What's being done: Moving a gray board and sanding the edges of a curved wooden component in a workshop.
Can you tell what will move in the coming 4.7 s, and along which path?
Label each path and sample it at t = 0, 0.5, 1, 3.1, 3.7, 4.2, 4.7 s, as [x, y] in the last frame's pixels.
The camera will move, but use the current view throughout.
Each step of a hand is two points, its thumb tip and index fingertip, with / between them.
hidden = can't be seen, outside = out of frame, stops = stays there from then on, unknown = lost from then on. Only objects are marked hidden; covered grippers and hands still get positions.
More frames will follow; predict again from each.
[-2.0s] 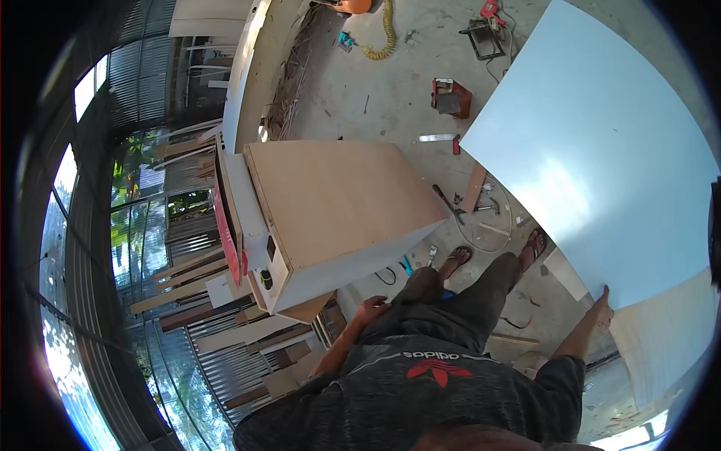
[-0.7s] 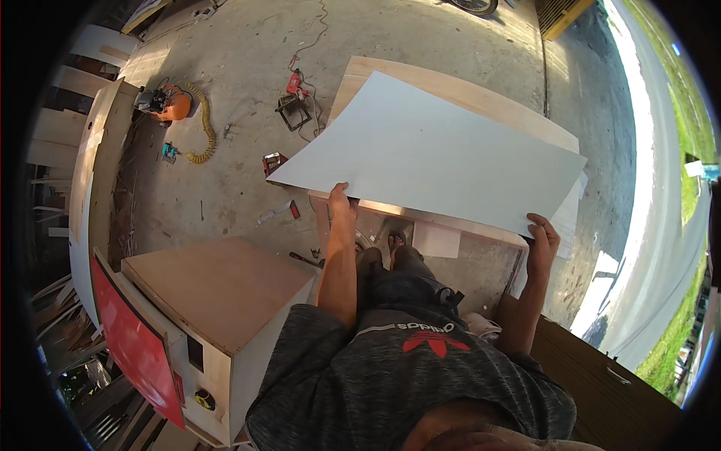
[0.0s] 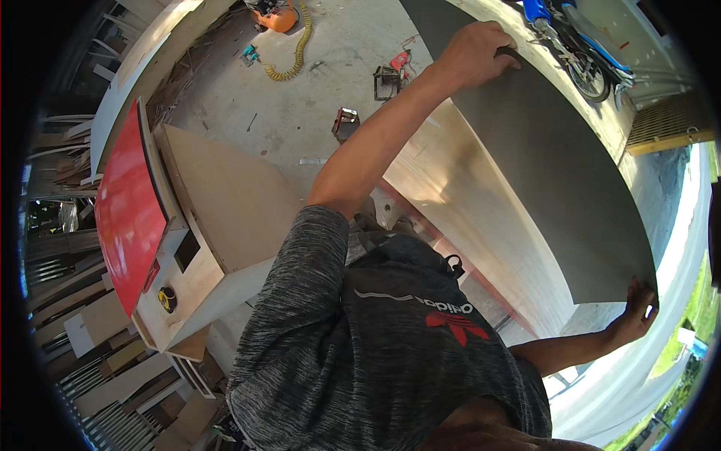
gray laminate board with a pale reverse side: [546, 163] [523, 67] outside [105, 104] [143, 118] [183, 56] [183, 56]
right hand: [651, 290]/[648, 288] [696, 210]/[691, 219] unknown

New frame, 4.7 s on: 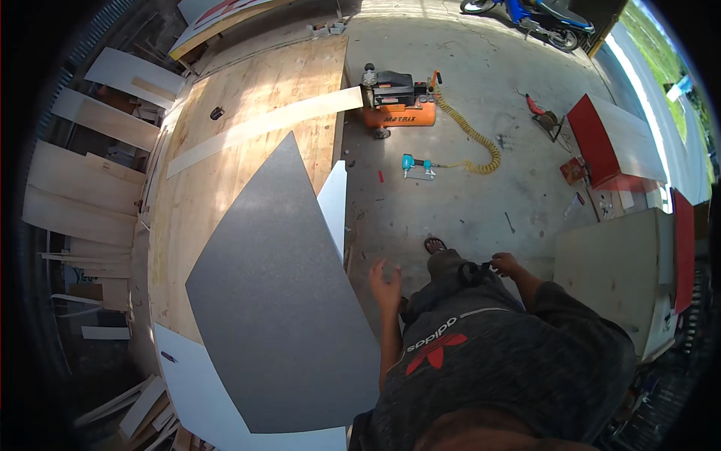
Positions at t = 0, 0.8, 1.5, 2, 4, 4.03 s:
left hand: [396, 263]/[380, 256] [490, 220]/[485, 216] [521, 136]/[514, 140] [568, 124]/[564, 127] [634, 183]/[639, 183] [634, 184]/[639, 184]
right hand: [491, 259]/[492, 256] [588, 221]/[585, 222] [562, 220]/[558, 226] [629, 183]/[628, 188] [602, 170]/[598, 176] [602, 171]/[598, 176]

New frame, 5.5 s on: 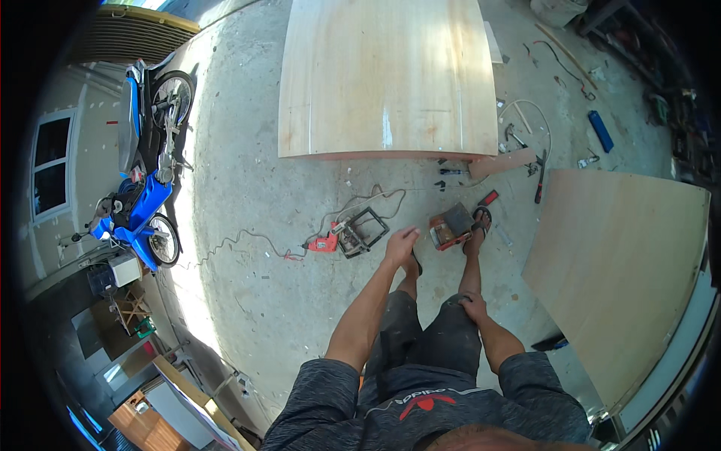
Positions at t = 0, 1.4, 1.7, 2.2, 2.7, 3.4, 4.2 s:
left hand: [415, 231]/[413, 228] [370, 367]/[380, 364] [331, 396]/[334, 390] [335, 375]/[340, 370] [292, 391]/[296, 386] [277, 421]/[283, 416] [245, 412]/[249, 409]
right hand: [459, 302]/[463, 294] [353, 273]/[347, 266] [242, 317]/[241, 309] [288, 316]/[289, 314] [225, 335]/[227, 330] [226, 381]/[228, 378] [244, 375]/[242, 372]

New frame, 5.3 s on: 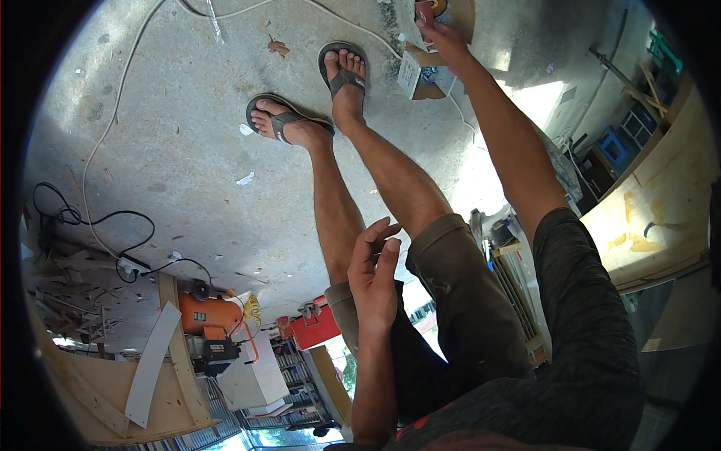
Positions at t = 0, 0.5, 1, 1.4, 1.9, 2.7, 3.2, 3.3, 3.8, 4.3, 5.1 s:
small wooden sanding block with reddish sandpaper: [425, 16] [441, 59] outside outside outside [366, 411] [346, 399] [334, 388] [289, 382] [254, 375] [286, 368]
left hand: [393, 241]/[386, 220] [400, 213]/[392, 193] [281, 449]/[250, 407] outside [359, 424]/[337, 428] [353, 384]/[347, 373] [336, 374]/[334, 367] [330, 366]/[328, 358] [319, 353]/[318, 348] [302, 331]/[300, 326] [299, 350]/[297, 345]
right hand: [416, 25]/[416, 28] [444, 65]/[449, 66] [344, 445]/outside outside [360, 429]/[342, 434] [351, 390]/[349, 383] [340, 382]/[336, 377] [325, 368]/[321, 364] [264, 334]/[267, 334] [245, 367]/[244, 362] [281, 357]/[279, 352]

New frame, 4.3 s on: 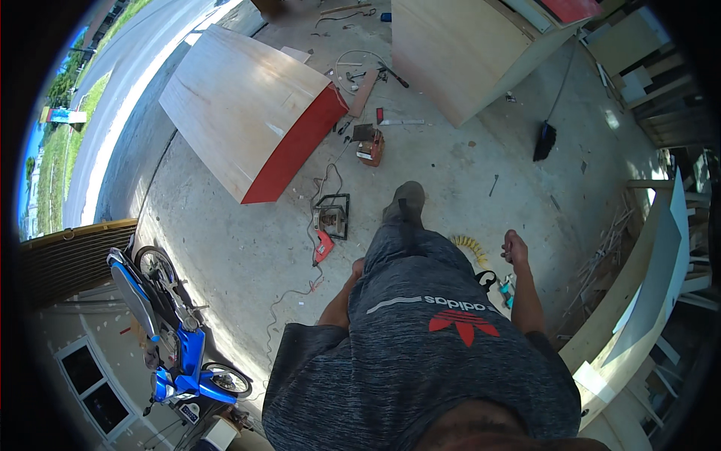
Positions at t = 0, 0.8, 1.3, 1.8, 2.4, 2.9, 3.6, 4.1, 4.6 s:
small wooden sanding block with reddish sandpaper: [508, 245] [401, 82] hidden hidden hidden outside [229, 23] [231, 20] [225, 28]
left hand: [369, 255]/[370, 255] [355, 136]/[357, 140] [406, 230]/[399, 231] [323, 90]/[327, 93] [248, 23]/[249, 28] [273, 31]/[262, 43] [225, 33]/[214, 34] [222, 37]/[213, 36] [238, 43]/[233, 42]
right hand: [510, 231]/[505, 235] [397, 82]/[399, 84] [366, 59]/[366, 63] [355, 19]/[361, 22] outside outside [229, 23]/[227, 23] [232, 20]/[230, 21] [226, 29]/[223, 28]

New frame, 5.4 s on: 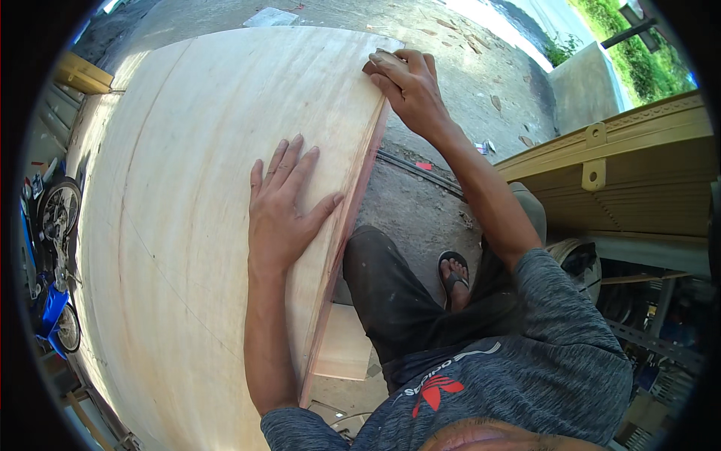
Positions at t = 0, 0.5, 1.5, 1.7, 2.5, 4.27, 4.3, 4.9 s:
small wooden sanding block with reddish sandpaper: [381, 64] [392, 34] [374, 73] [394, 29] [401, 22] [391, 44] [402, 26] [393, 45]
right hand: [375, 78]/[371, 61] [391, 46]/[384, 37] [373, 88]/[365, 71] [388, 38]/[384, 26] [396, 32]/[389, 21] [390, 64]/[382, 47] [398, 39]/[392, 25] [394, 59]/[386, 46]

